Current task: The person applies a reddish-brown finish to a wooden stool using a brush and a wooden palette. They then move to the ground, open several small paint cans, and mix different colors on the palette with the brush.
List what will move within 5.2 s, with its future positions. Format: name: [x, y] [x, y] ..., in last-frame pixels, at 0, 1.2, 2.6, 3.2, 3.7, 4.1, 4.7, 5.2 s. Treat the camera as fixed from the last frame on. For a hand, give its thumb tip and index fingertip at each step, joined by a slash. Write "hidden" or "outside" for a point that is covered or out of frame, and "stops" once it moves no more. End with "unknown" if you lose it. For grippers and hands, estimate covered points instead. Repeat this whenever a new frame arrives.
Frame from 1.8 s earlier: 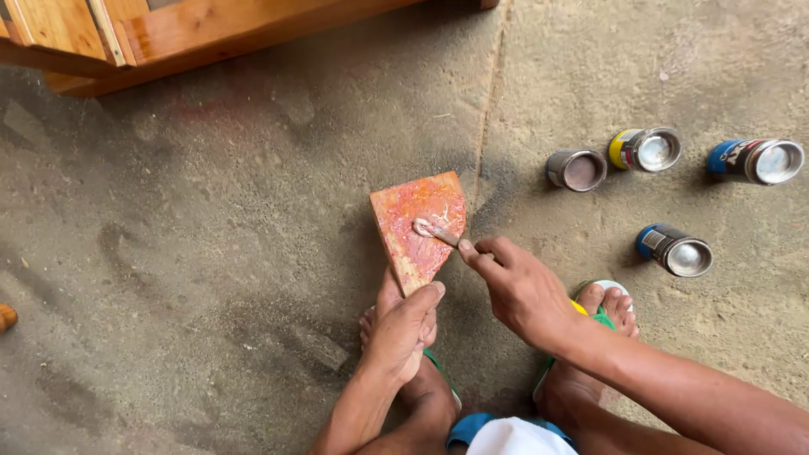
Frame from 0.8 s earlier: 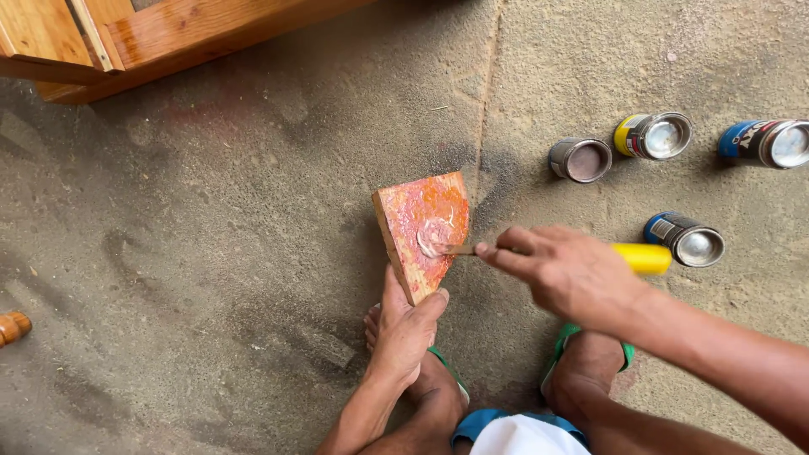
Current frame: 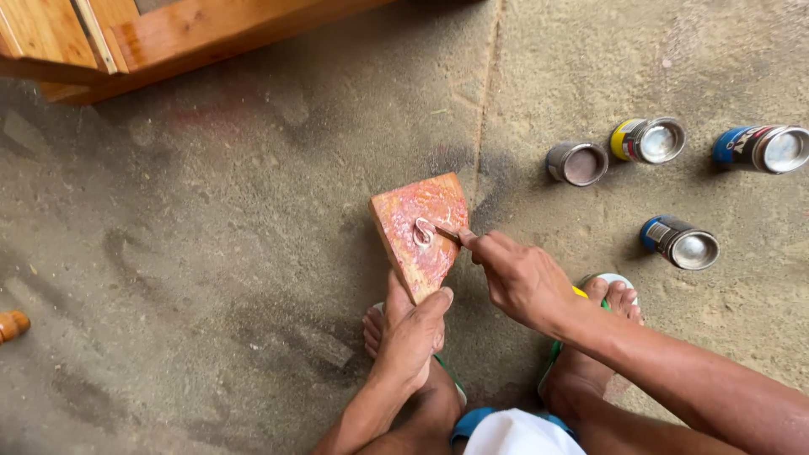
yellow-handled mixing tool: [509, 262] [531, 262] [524, 255] [513, 265] [517, 257] [533, 274] [532, 282] [525, 250]
right hand: [491, 270]/[469, 246] [509, 275]/[469, 252] [504, 263]/[475, 223] [492, 278]/[461, 250] [506, 275]/[469, 248] [520, 286]/[478, 260] [510, 296]/[464, 262] [508, 264]/[471, 232]

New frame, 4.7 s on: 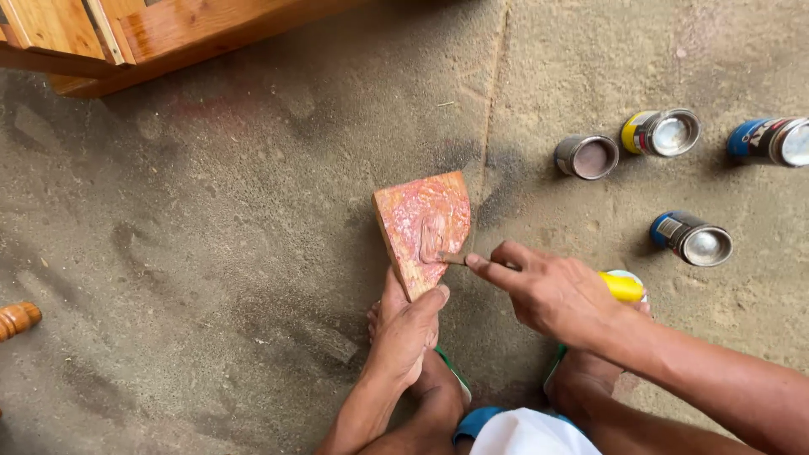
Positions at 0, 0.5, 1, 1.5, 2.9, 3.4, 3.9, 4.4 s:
yellow-handled mixing tool: [540, 273] [532, 241] [523, 256] [511, 257] [545, 253] [525, 229] [526, 246] [519, 244]
right hand: [517, 287]/[470, 253] [514, 255]/[477, 222] [507, 271]/[472, 227] [497, 271]/[468, 233] [520, 256]/[480, 239] [506, 244]/[473, 223] [505, 258]/[474, 219] [494, 252]/[475, 230]

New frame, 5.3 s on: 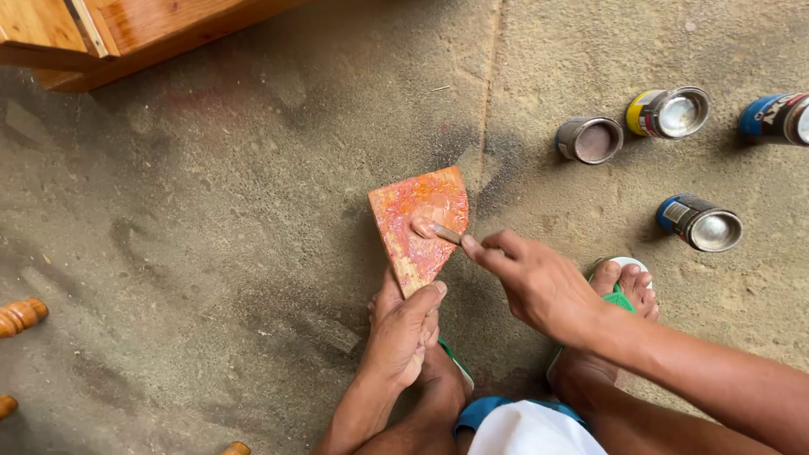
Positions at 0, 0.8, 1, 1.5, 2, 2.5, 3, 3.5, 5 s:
yellow-handled mixing tool: [508, 265] [536, 248] [545, 233] [540, 235] [533, 256] [539, 272] [529, 244] [526, 251] [531, 237]
right hand: [510, 275]/[470, 244] [527, 268]/[475, 238] [527, 259]/[476, 231] [531, 261]/[473, 230] [511, 270]/[466, 230] [519, 289]/[472, 242] [509, 265]/[463, 222] [512, 256]/[481, 217] [514, 245]/[481, 228]

